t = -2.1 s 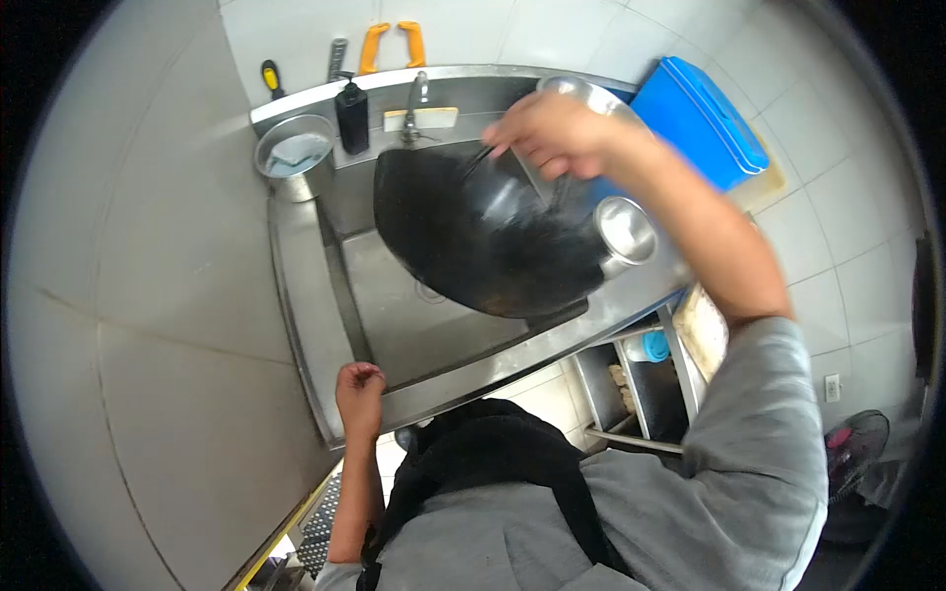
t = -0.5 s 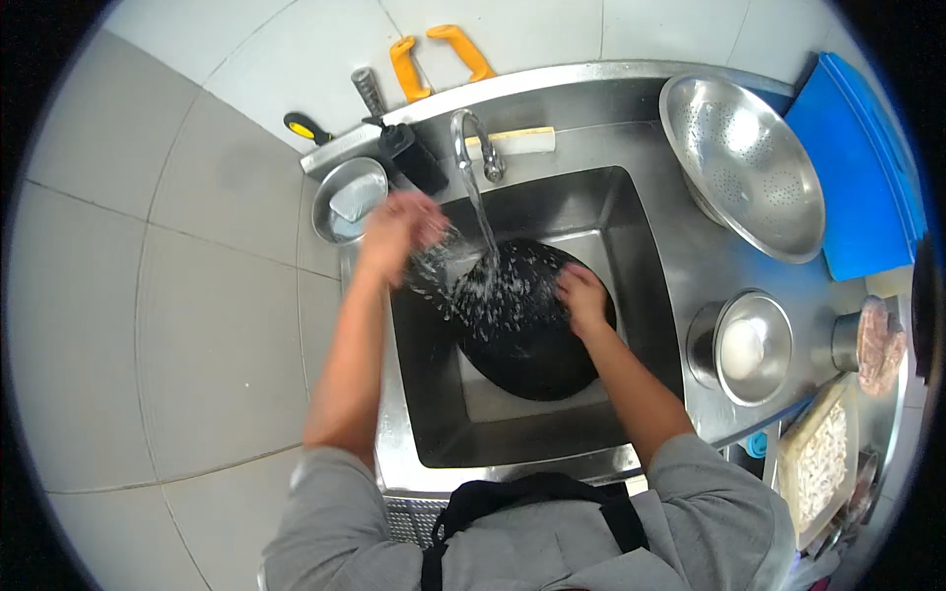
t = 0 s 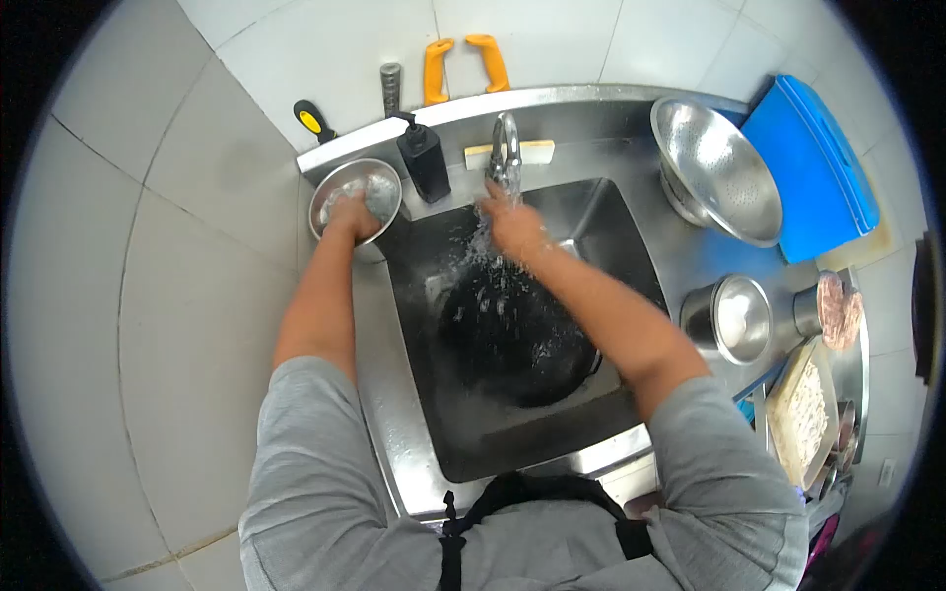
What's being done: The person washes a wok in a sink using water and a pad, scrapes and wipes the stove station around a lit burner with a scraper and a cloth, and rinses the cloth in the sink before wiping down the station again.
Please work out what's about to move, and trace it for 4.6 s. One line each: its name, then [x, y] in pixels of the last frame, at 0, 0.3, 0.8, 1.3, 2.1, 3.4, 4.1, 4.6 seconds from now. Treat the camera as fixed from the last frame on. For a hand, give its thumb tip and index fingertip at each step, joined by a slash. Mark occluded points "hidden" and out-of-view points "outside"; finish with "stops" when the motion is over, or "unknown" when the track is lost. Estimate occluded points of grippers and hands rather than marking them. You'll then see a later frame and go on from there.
green and blue sponge pad: [362, 199] [345, 195] [370, 182] [364, 193] hidden hidden hidden [352, 218]
left hand: [373, 221]/[361, 190] [350, 180]/[340, 167] [387, 189]/[362, 173] [367, 212]/[359, 192] [372, 188]/[348, 181] [388, 319]/[362, 302] [414, 392]/[374, 362] [410, 412]/[371, 383]
right hand: [500, 219]/[495, 199] [520, 232]/[517, 212] [583, 283]/[588, 261] [662, 416]/[667, 399] [689, 426]/[690, 417] [681, 414]/[681, 403] unknown

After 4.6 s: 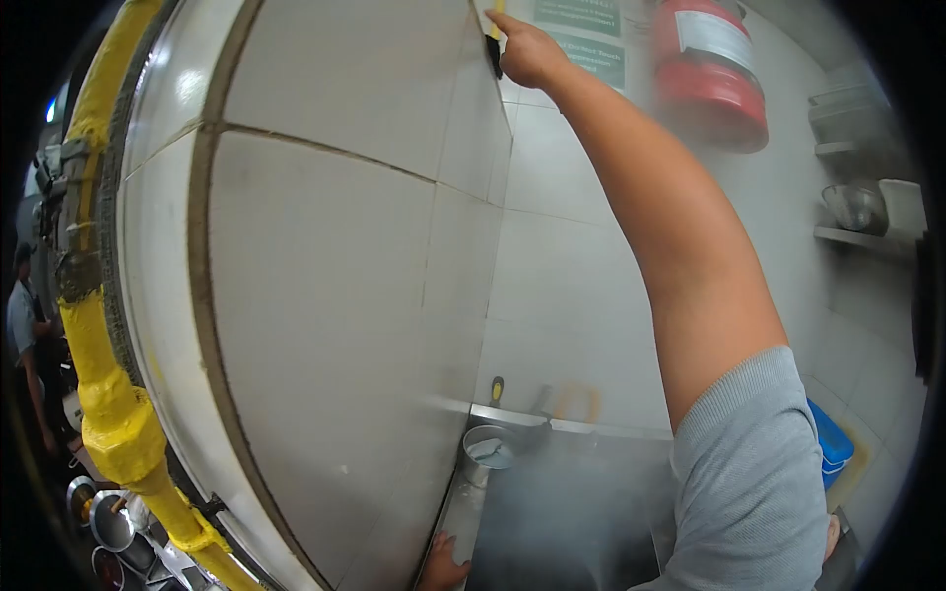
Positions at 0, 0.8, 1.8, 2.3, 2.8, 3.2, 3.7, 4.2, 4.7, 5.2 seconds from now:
dark scouring pad: [494, 56] [584, 536] hidden hidden hidden hidden hidden hidden hidden hidden
left hand: [471, 563]/[453, 537] [478, 562]/[456, 542] [484, 557]/[470, 537] [487, 554]/[475, 537] [513, 564]/[502, 556] unknown
right hand: [510, 52]/[499, 25] [585, 538]/[580, 539] [512, 451]/[510, 442] [514, 571]/[514, 564] [539, 549]/[539, 540] [543, 573]/[541, 567] [549, 561]/[549, 556] [513, 551]/[514, 544] [550, 551]/[551, 544] [533, 567]/[528, 559]

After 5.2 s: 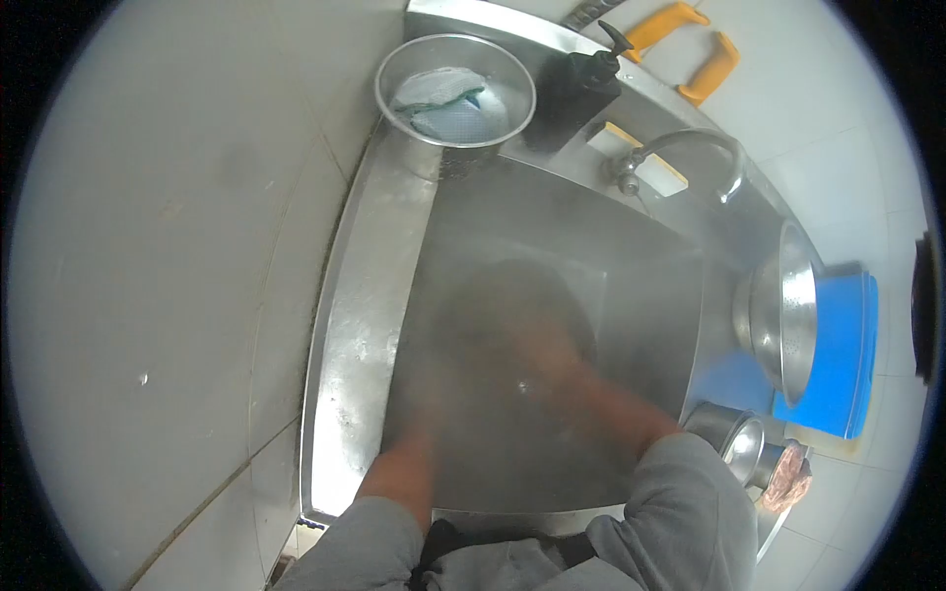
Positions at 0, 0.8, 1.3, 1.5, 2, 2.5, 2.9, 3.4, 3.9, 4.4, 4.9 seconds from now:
black wok: [510, 340] [513, 342] [514, 325] [516, 332] [541, 345] [568, 359] [512, 331] [519, 329] [522, 331] [539, 351] [552, 339]
dark scouring pad: hidden hidden hidden hidden hidden [577, 345] [590, 343] [598, 316] [589, 363] [577, 414] [549, 331]
left hand: [438, 360]/[431, 363] [443, 357]/[436, 359] [442, 360]/[437, 362] [442, 358]/[437, 362] [474, 339]/[465, 341] [465, 483]/[445, 452] [484, 484]/[455, 451] [488, 486]/[459, 451] [486, 483]/[455, 452] [478, 483]/[445, 453] [478, 483]/[450, 452]
right hand: [514, 333]/[509, 312] [533, 358]/[542, 336] [451, 320]/[454, 295] [474, 292]/[478, 269] [565, 337]/[575, 314] [566, 359]/[581, 340] [583, 336]/[582, 336] [591, 301]/[591, 299] [511, 255]/[512, 254] [584, 403]/[579, 416] [517, 353]/[519, 329]

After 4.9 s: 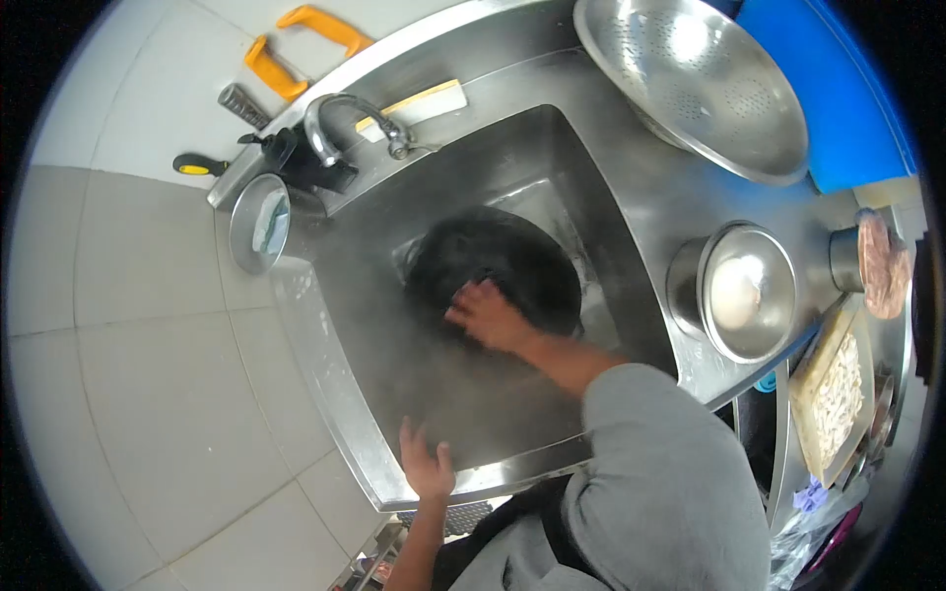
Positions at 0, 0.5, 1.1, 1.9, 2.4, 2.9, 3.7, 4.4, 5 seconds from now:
black wok: [491, 285] [488, 291] [489, 281] [498, 284] [483, 286] [476, 292] [481, 305] [495, 308] [465, 321]
dark scouring pad: [482, 282] hidden hidden hidden [562, 250] [559, 244] hidden hidden [559, 281]
right hand: [465, 317]/[453, 299] [522, 372]/[505, 377] [491, 367]/[470, 362] [547, 320]/[557, 319] [540, 262]/[555, 255] [535, 258]/[543, 240] [506, 222]/[512, 221] [580, 282]/[591, 283] [532, 292]/[544, 271]

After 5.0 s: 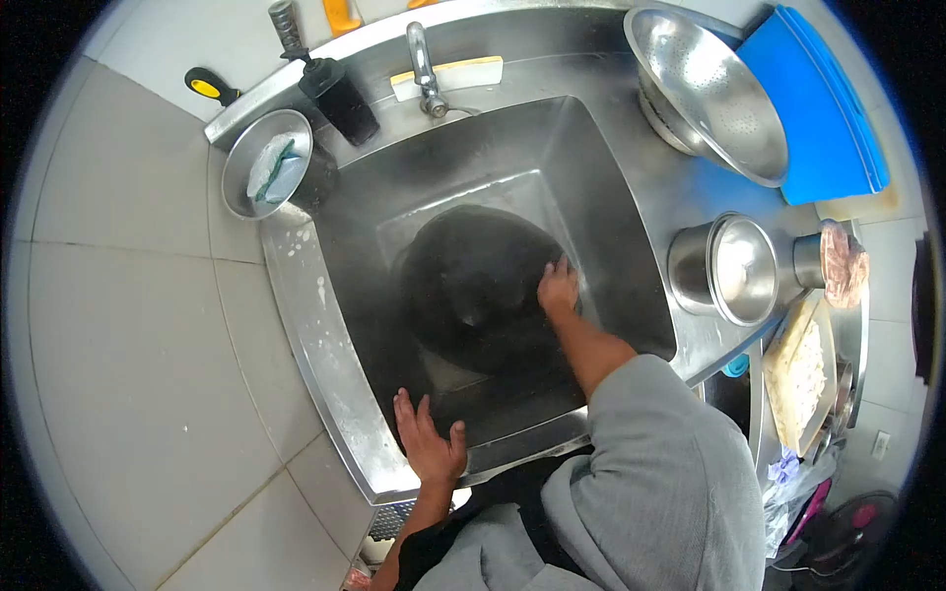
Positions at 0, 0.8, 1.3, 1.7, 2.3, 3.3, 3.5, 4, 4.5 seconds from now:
black wok: [482, 288] [496, 312] [496, 312] [491, 281] stops
green and blue sponge pad: [273, 168] [273, 168] [273, 168] [273, 168] [273, 168] [273, 168] [273, 168] [280, 160] [473, 239]
dark scouring pad: [559, 262] hidden hidden hidden hidden [489, 209] [477, 224] [493, 224] hidden
right hand: [532, 270]/[543, 251] [473, 66]/[452, 70] [427, 187]/[419, 177] [467, 253]/[455, 239] [480, 229]/[470, 236] [504, 215]/[483, 192] [480, 229]/[471, 213] [486, 232]/[489, 216] [509, 282]/[492, 268]

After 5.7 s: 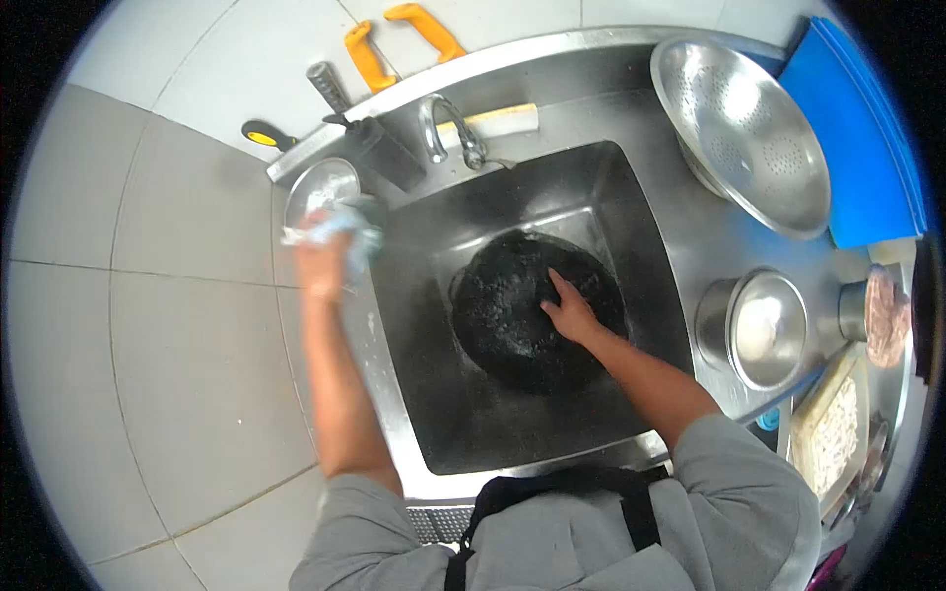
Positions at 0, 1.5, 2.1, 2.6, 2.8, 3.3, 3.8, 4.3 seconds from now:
black wok: [532, 310] [521, 298] [525, 279] [520, 292] [525, 294] [530, 292] [533, 293] [531, 310]
green and blue sponge pad: [340, 230] [339, 205] stops
dark scouring pad: [548, 291] [460, 285] [509, 322] [611, 292] [600, 261] [605, 248] [618, 261] [553, 235]
left hand: [357, 232]/[348, 218] [456, 345]/[470, 332] [453, 323]/[469, 305] [457, 333]/[474, 319] [467, 337]/[489, 321] [455, 328]/[481, 315] [468, 341]/[495, 326] [460, 353]/[485, 342]
right hand: [547, 304]/[552, 270] [468, 305]/[454, 287] [509, 346]/[491, 324] [602, 299]/[613, 279] [593, 271]/[598, 254] [606, 257]/[609, 251] [609, 274]/[619, 255] [543, 251]/[548, 239]

